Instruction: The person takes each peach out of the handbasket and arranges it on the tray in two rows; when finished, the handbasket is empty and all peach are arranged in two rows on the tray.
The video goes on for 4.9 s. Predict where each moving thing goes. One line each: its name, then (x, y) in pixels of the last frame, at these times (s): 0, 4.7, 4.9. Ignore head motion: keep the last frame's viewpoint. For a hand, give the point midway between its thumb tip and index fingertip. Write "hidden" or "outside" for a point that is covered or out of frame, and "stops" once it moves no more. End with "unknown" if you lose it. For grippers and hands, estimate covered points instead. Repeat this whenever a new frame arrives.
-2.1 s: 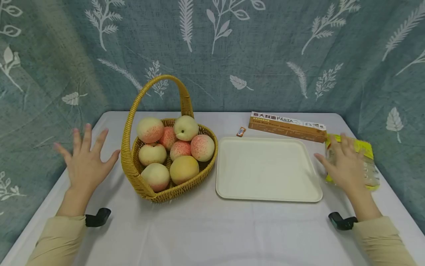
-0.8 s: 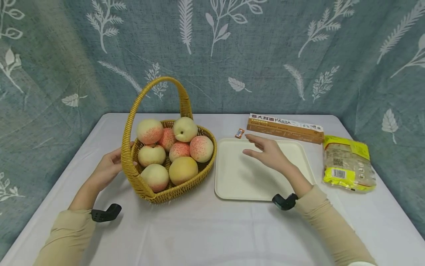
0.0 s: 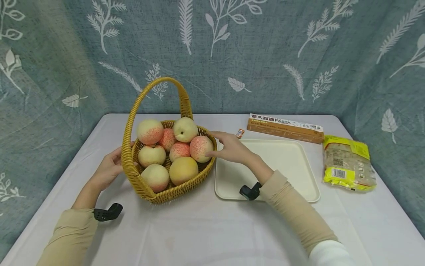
pink speckled peach: (201, 149) (227, 141) (227, 142)
right hand: (198, 142) (218, 139) (218, 139)

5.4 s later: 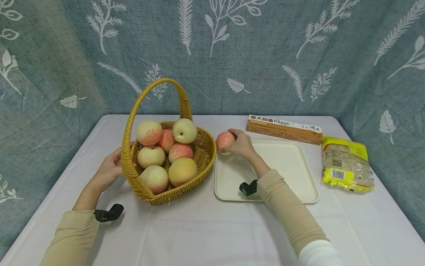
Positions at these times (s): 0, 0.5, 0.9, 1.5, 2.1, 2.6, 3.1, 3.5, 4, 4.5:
right hand: (215, 140) (217, 141) (217, 139) (217, 138) (210, 126) (190, 120) (181, 120) (181, 122) (179, 124) (178, 129)

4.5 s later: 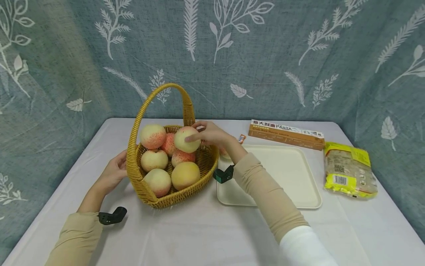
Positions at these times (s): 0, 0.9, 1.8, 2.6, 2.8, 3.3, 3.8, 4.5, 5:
cream peach with red speckled top: (187, 140) (186, 141) (218, 132) (245, 140) (248, 141) (252, 146) stops
right hand: (181, 132) (180, 136) (213, 129) (238, 136) (240, 138) (244, 142) stops

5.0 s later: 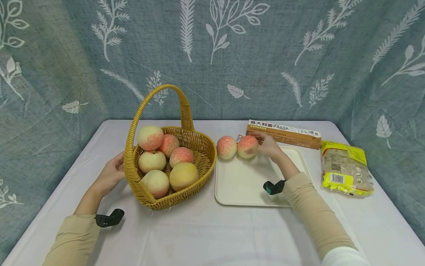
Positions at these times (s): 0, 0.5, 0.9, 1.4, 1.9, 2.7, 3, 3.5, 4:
right hand: (240, 141) (241, 142) (239, 137) (217, 138) (187, 150) (173, 170) (173, 171) (175, 173) (177, 170)

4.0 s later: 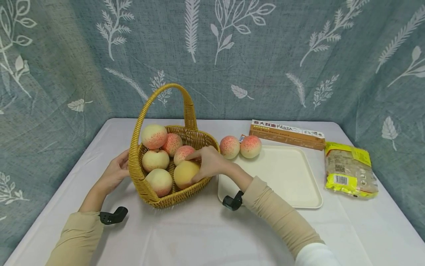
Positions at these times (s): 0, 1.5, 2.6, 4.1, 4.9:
yellow peach with red blush: (187, 174) (252, 146) (272, 158) (273, 150) (273, 151)
right hand: (180, 170) (249, 142) (269, 150) (267, 143) (219, 129)

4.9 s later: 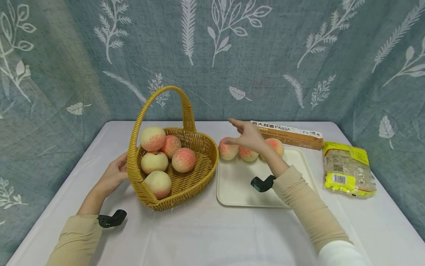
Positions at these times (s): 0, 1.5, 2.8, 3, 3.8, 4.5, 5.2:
pale cream peach with pink patch: (153, 139) (153, 140) (182, 137) (192, 134) (226, 142) (261, 152) (287, 152)
right hand: (218, 129) (145, 134) (174, 132) (184, 130) (219, 137) (253, 147) (279, 147)

